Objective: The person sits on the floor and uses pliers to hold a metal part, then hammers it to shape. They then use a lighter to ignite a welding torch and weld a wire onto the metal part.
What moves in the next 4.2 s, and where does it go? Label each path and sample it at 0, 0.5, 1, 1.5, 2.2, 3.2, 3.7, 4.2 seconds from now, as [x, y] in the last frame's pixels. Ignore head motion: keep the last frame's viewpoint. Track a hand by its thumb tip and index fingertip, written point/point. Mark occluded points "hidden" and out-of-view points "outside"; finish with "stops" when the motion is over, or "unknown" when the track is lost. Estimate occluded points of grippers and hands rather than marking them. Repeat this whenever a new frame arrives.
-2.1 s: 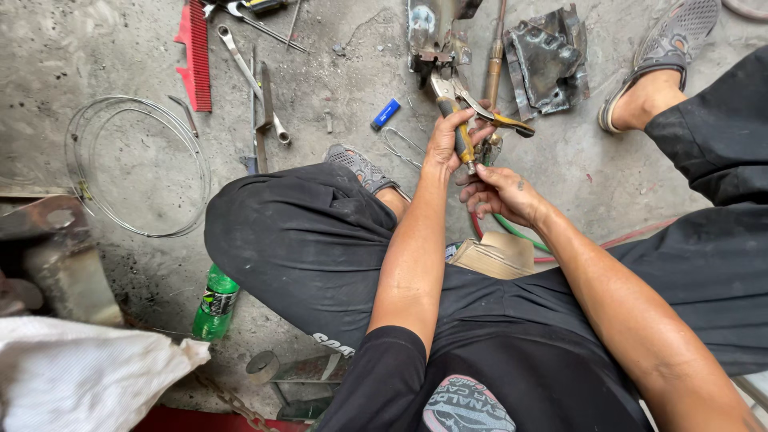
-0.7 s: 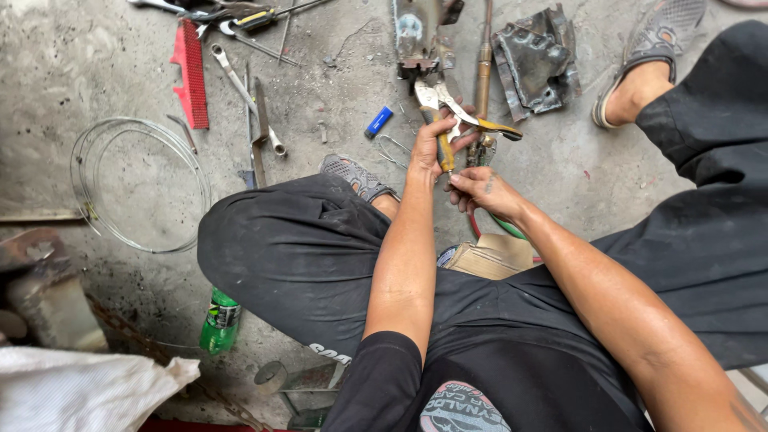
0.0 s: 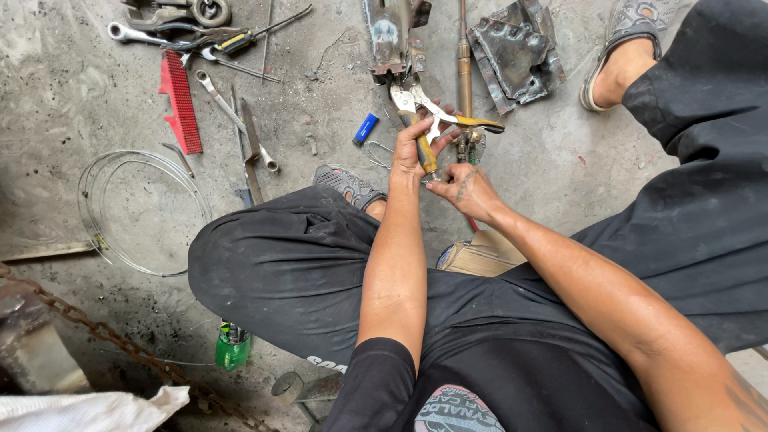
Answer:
right hand: [429, 185]/[450, 193] [429, 180]/[435, 194] [429, 179]/[434, 193] [435, 174]/[433, 189] [436, 182]/[457, 188] [433, 185]/[450, 191] stops

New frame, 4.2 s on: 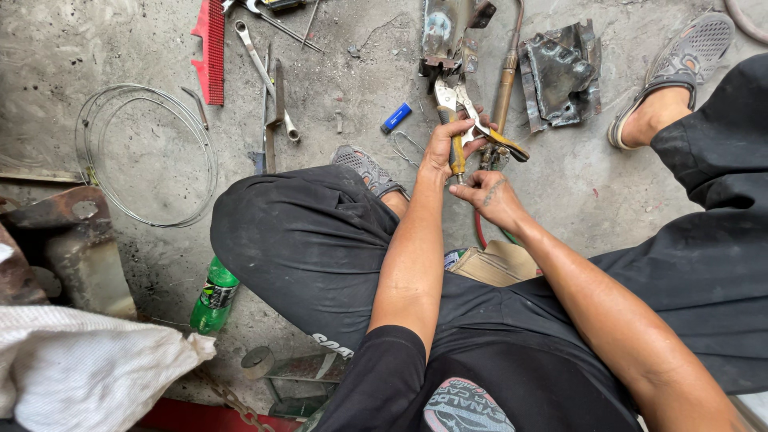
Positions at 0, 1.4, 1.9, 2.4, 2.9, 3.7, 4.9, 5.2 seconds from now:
left hand: [472, 118]/[482, 106] [473, 118]/[483, 105] [473, 118]/[483, 106] [474, 117]/[482, 105] [474, 117]/[484, 104] [473, 114]/[483, 106] [478, 111]/[494, 113] [485, 117]/[495, 119]
right hand: [454, 188]/[465, 198] [455, 186]/[467, 198] [456, 187]/[463, 199] [458, 185]/[464, 196] [459, 186]/[475, 199] [459, 184]/[463, 196] [467, 182]/[509, 117] [465, 180]/[503, 120]

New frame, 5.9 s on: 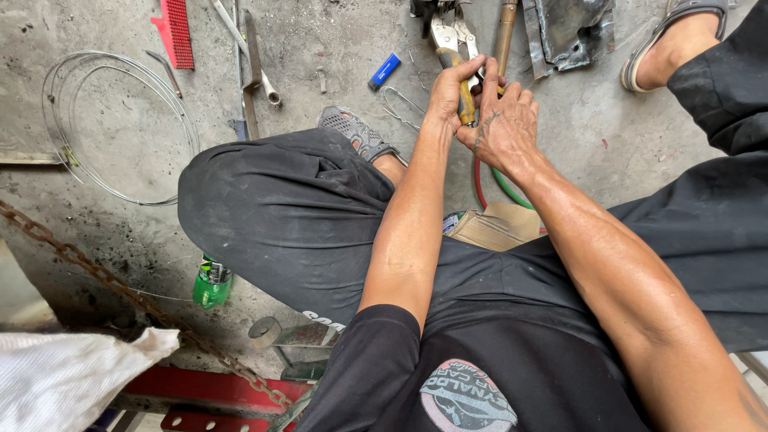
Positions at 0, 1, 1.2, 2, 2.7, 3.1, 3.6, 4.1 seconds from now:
yellow-handled locking pliers: [460, 60] [462, 53] [460, 51] [527, 103] hidden hidden hidden hidden
dark metal bracket: [439, 8] [439, 8] [439, 8] outside [605, 12] outside outside outside
left hand: [479, 55]/[491, 61] [483, 42]/[484, 56] [484, 48]/[478, 57] [553, 121]/[546, 106] [451, 100]/[406, 21] [415, 18]/outside [344, 5]/outside outside
right hand: [461, 134]/[496, 58] [471, 133]/[493, 62] [468, 134]/[488, 69] outside outside outside outside unknown

